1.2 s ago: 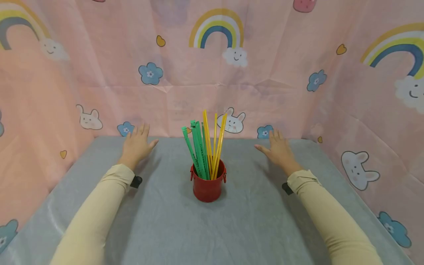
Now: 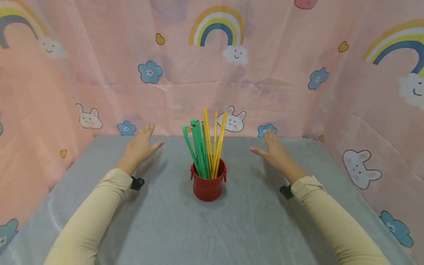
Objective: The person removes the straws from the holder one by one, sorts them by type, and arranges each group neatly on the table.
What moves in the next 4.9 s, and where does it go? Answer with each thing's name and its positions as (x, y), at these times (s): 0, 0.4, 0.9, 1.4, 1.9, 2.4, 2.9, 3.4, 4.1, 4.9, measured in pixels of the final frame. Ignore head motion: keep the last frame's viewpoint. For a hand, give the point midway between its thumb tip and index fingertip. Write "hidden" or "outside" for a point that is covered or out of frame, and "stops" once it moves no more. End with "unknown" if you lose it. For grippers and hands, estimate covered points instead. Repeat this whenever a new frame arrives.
left hand: (166, 132) (168, 133) (170, 134) (173, 135) (176, 137) (179, 138) (182, 140) (187, 140) (192, 141) (194, 142)
right hand: (263, 139) (258, 142) (252, 145) (247, 149) (242, 152) (239, 155) (234, 159) (232, 159) (229, 162) (227, 163)

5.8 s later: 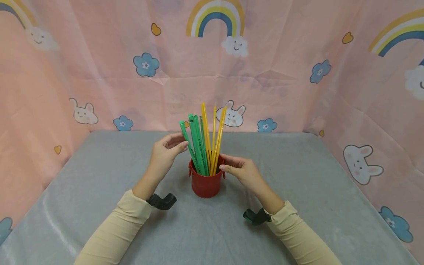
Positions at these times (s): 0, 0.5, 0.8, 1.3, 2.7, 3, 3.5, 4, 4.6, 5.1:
green paper-wrapped straw: (191, 150) (191, 150) (191, 150) (193, 151) (187, 143) (182, 137) (177, 128) (170, 127) (169, 137) (170, 148)
left hand: (194, 138) (196, 139) (197, 140) (199, 140) (190, 129) (185, 123) (176, 111) (170, 107) (174, 115) (176, 125)

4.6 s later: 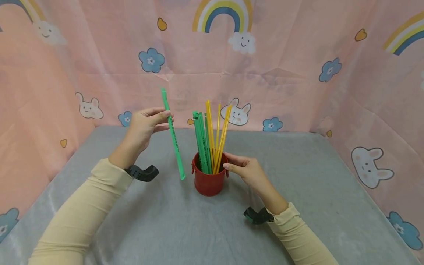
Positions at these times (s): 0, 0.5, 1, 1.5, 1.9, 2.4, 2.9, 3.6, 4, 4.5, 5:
green paper-wrapped straw: (173, 134) (174, 145) (176, 154) (177, 158) (178, 161) (178, 165) (179, 168) (181, 171) stops
left hand: (178, 112) (181, 122) (186, 133) (187, 138) (188, 141) (189, 145) (190, 150) (191, 153) stops

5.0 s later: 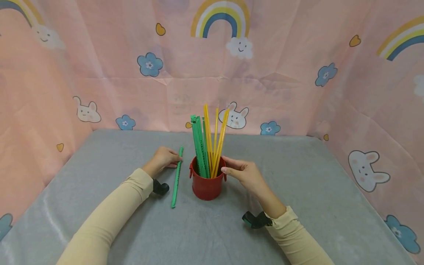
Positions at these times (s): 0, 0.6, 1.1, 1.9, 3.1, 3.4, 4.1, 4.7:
left hand: (188, 158) (186, 157) (187, 148) (189, 139) (198, 139) stops

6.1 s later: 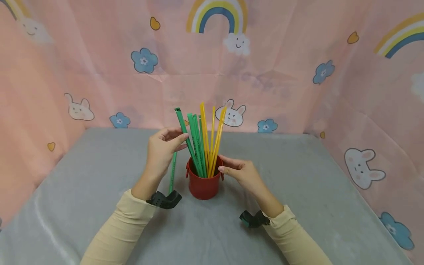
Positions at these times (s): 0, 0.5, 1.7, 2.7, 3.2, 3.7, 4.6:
green paper-wrapped straw with dark tip: (189, 146) (188, 145) (184, 137) (181, 131) (176, 129) (169, 134) (164, 153)
left hand: (193, 133) (191, 131) (184, 122) (181, 112) (175, 109) (171, 114) (172, 131)

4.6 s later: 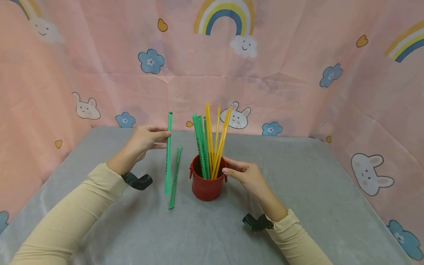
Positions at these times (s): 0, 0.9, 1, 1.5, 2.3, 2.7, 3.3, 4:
green paper-wrapped straw with dark tip: (169, 153) (169, 168) (169, 170) (169, 174) (169, 175) stops
left hand: (177, 132) (180, 147) (180, 151) (181, 155) (179, 158) (179, 158) (179, 159) (179, 150)

